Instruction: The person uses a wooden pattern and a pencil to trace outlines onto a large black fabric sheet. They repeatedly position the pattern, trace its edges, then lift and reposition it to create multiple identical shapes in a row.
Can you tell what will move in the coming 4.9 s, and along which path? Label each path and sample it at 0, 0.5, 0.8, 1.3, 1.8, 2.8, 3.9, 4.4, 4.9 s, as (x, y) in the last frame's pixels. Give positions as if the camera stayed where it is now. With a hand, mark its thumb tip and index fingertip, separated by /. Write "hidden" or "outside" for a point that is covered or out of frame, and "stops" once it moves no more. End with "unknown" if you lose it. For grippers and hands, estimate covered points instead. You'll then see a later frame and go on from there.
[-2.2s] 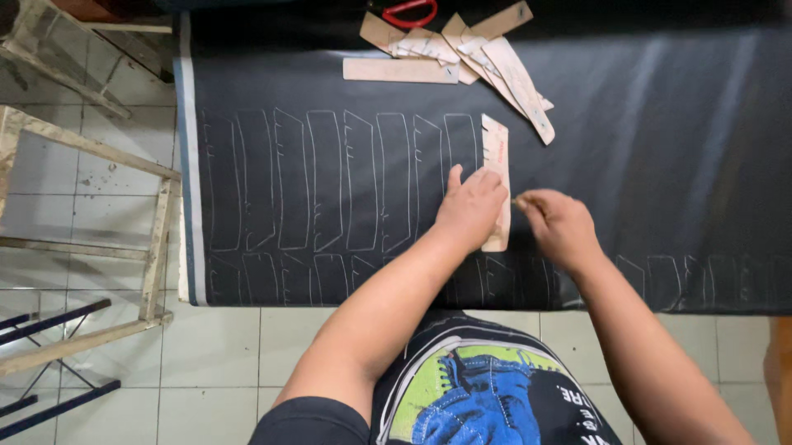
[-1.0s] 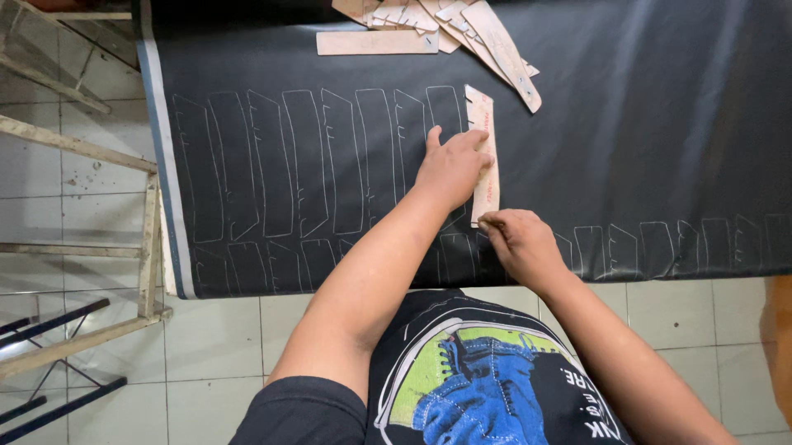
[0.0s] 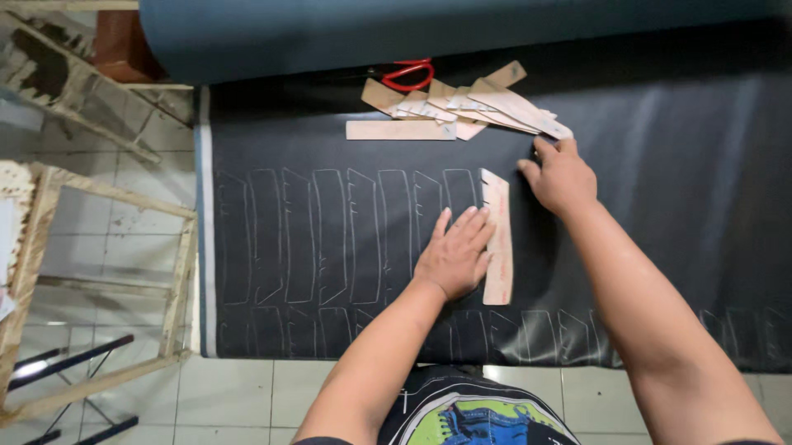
notched curved wooden tracing pattern: (499, 237) (500, 234) (501, 243) (557, 250) (540, 245) (536, 243) (535, 245) (535, 244) (536, 239)
small thin pencil: (506, 205) (507, 175) (524, 176) hidden hidden hidden hidden hidden (557, 235)
left hand: (490, 258)/(492, 224) (491, 255)/(496, 222) (490, 255)/(490, 213) (492, 258)/(494, 226) (518, 290)/(510, 233) (520, 294)/(524, 240) (519, 295)/(522, 242) (520, 293)/(523, 240) (544, 288)/(528, 256)
right hand: (521, 166)/(535, 147) (491, 201)/(510, 175) (509, 189)/(525, 182) (560, 313)/(555, 298) (550, 299)/(555, 252) (549, 299)/(550, 250) (546, 298)/(548, 251) (546, 298)/(547, 250) (556, 240)/(555, 237)

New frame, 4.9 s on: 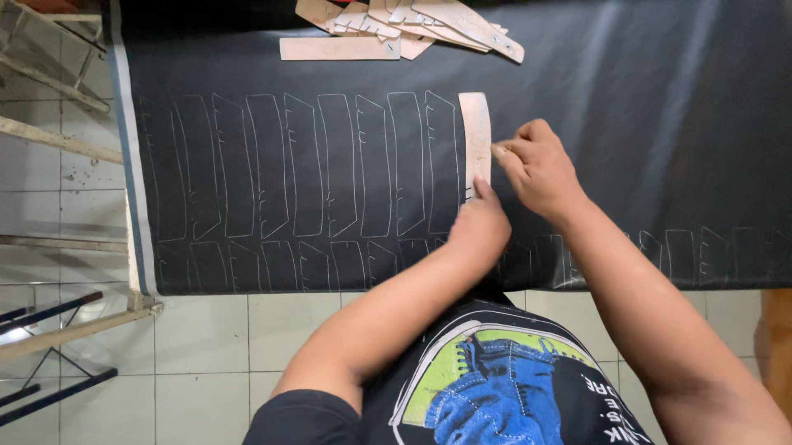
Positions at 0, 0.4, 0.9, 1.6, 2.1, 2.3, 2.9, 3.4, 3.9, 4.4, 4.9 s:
small thin pencil: (499, 148) (471, 169) (472, 91) (497, 80) (502, 191) (504, 214) (485, 231) (483, 225) (483, 208) (483, 192) (475, 169)
left hand: (492, 211)/(479, 180) (498, 225)/(493, 217) (506, 197)/(493, 187) (501, 197)/(497, 191) (477, 186)/(482, 171) (477, 202)/(484, 167) (477, 211)/(483, 169) (473, 193)/(477, 178) (468, 176)/(475, 179) (473, 170)/(476, 176) (469, 168)/(480, 168)
right hand: (497, 153)/(498, 151) (464, 169)/(467, 166) (471, 94)/(473, 91) (495, 74)/(498, 71) (508, 196)/(504, 186) (508, 219)/(507, 212) (492, 240)/(489, 230) (486, 232)/(481, 224) (483, 212)/(482, 205) (482, 192)/(484, 186) (478, 174)/(477, 167)

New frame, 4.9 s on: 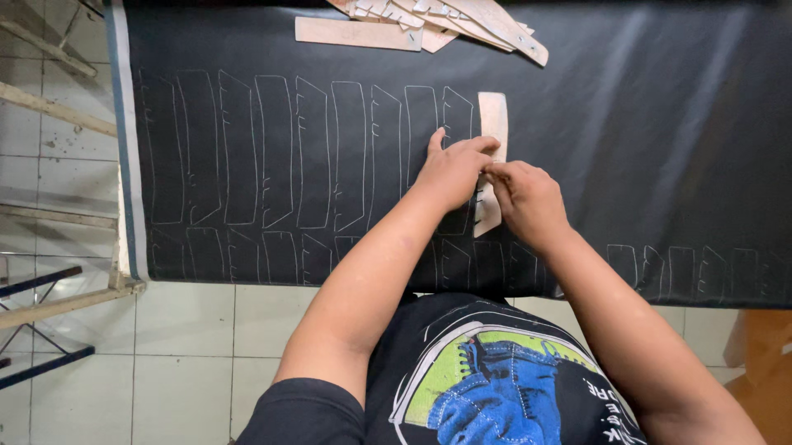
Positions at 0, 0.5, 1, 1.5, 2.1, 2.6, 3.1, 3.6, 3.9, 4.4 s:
notched curved wooden tracing pattern: (494, 163) (501, 156) (531, 175) (525, 169) (525, 170) (525, 171) (525, 170) (524, 171) (528, 165) (528, 165)
small thin pencil: (490, 174) (513, 215) (563, 206) (561, 205) (559, 204) (557, 205) (554, 203) (550, 203) (543, 157) (528, 164)
left hand: (481, 172)/(493, 172) (496, 194)/(487, 179) (517, 185)/(533, 143) (511, 209)/(520, 156) (515, 212)/(520, 161) (513, 211)/(519, 161) (514, 211)/(519, 161) (513, 215)/(522, 194) (530, 220)/(516, 182) (537, 215)/(531, 202)
right hand: (493, 179)/(492, 172) (521, 215)/(506, 214) (547, 213)/(539, 212) (538, 206)/(542, 190) (536, 210)/(543, 189) (534, 213)/(542, 186) (535, 211)/(542, 186) (534, 212)/(538, 189) (549, 162)/(545, 158) (524, 162)/(525, 158)

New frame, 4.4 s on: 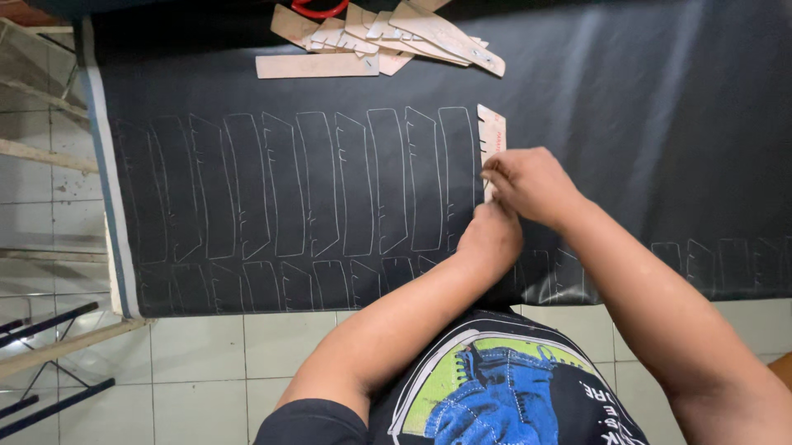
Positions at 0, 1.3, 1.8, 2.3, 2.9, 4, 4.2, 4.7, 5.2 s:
notched curved wooden tracing pattern: (494, 173) (494, 173) (494, 173) (494, 173) (494, 173) (494, 173) (494, 177) (540, 214) (529, 175)
small thin pencil: (489, 174) (496, 109) (491, 92) (517, 124) (515, 248) (514, 190) (534, 214) (584, 239) (560, 205)
left hand: (509, 222)/(504, 209) (504, 220)/(503, 205) (504, 215)/(508, 201) (496, 207)/(504, 182) (494, 225)/(498, 179) (481, 187)/(495, 175) (487, 218)/(484, 199) (519, 185)/(525, 176) (516, 214)/(519, 163)
right hand: (484, 173)/(487, 169) (494, 109)/(495, 106) (489, 91)/(492, 88) (520, 123)/(519, 118) (523, 257)/(521, 248) (511, 191)/(511, 191) (524, 217)/(513, 224) (580, 216)/(554, 227) (541, 212)/(546, 198)

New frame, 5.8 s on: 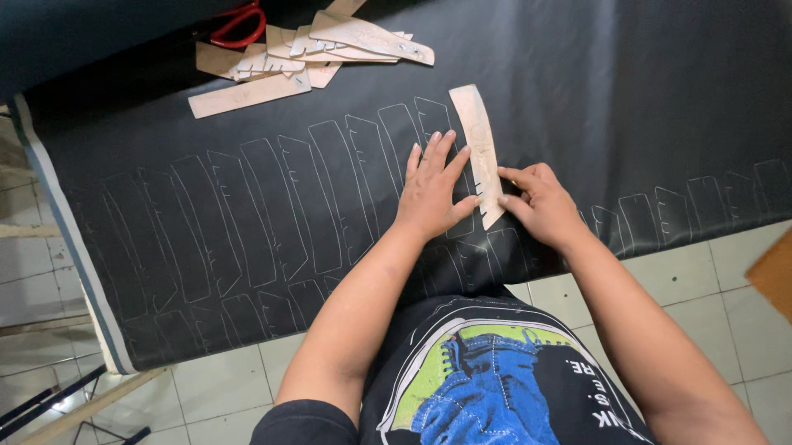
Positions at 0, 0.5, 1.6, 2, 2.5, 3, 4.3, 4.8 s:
small thin pencil: hidden hidden hidden hidden hidden (483, 152) (457, 78) (496, 118)
left hand: (477, 203)/(467, 148) (478, 215)/(466, 146) (477, 219)/(467, 150) (477, 219)/(467, 151) (477, 218)/(476, 167) (500, 215)/(479, 178) (496, 187)/(494, 183) (491, 190)/(492, 178)
right hand: (502, 203)/(501, 171) (504, 210)/(499, 169) (503, 214)/(498, 173) (505, 215)/(498, 174) (503, 213)/(500, 174) (489, 155)/(486, 149) (460, 74)/(461, 70) (496, 119)/(494, 114)

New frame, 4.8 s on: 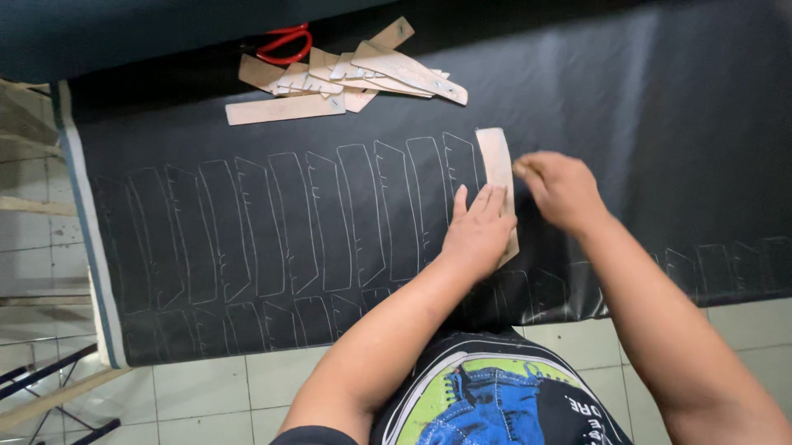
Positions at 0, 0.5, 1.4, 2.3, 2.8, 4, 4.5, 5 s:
notched curved wooden tracing pattern: (501, 197) (501, 197) (501, 197) (501, 197) (501, 197) (587, 183) (601, 165) (594, 150)
small thin pencil: (520, 168) (527, 256) (504, 277) (508, 249) (504, 235) hidden hidden hidden
left hand: (506, 236)/(509, 224) (500, 254)/(505, 202) (495, 241)/(503, 211) (489, 219)/(500, 214) (488, 209)/(502, 208) (467, 246)/(465, 211) (473, 240)/(471, 208) (230, 222)/(191, 204)
right hand: (520, 170)/(518, 164) (534, 263)/(532, 255) (508, 284)/(504, 275) (509, 254)/(508, 246) (504, 236)/(504, 231) (574, 223)/(607, 214) (581, 212)/(616, 202) (575, 194)/(610, 198)

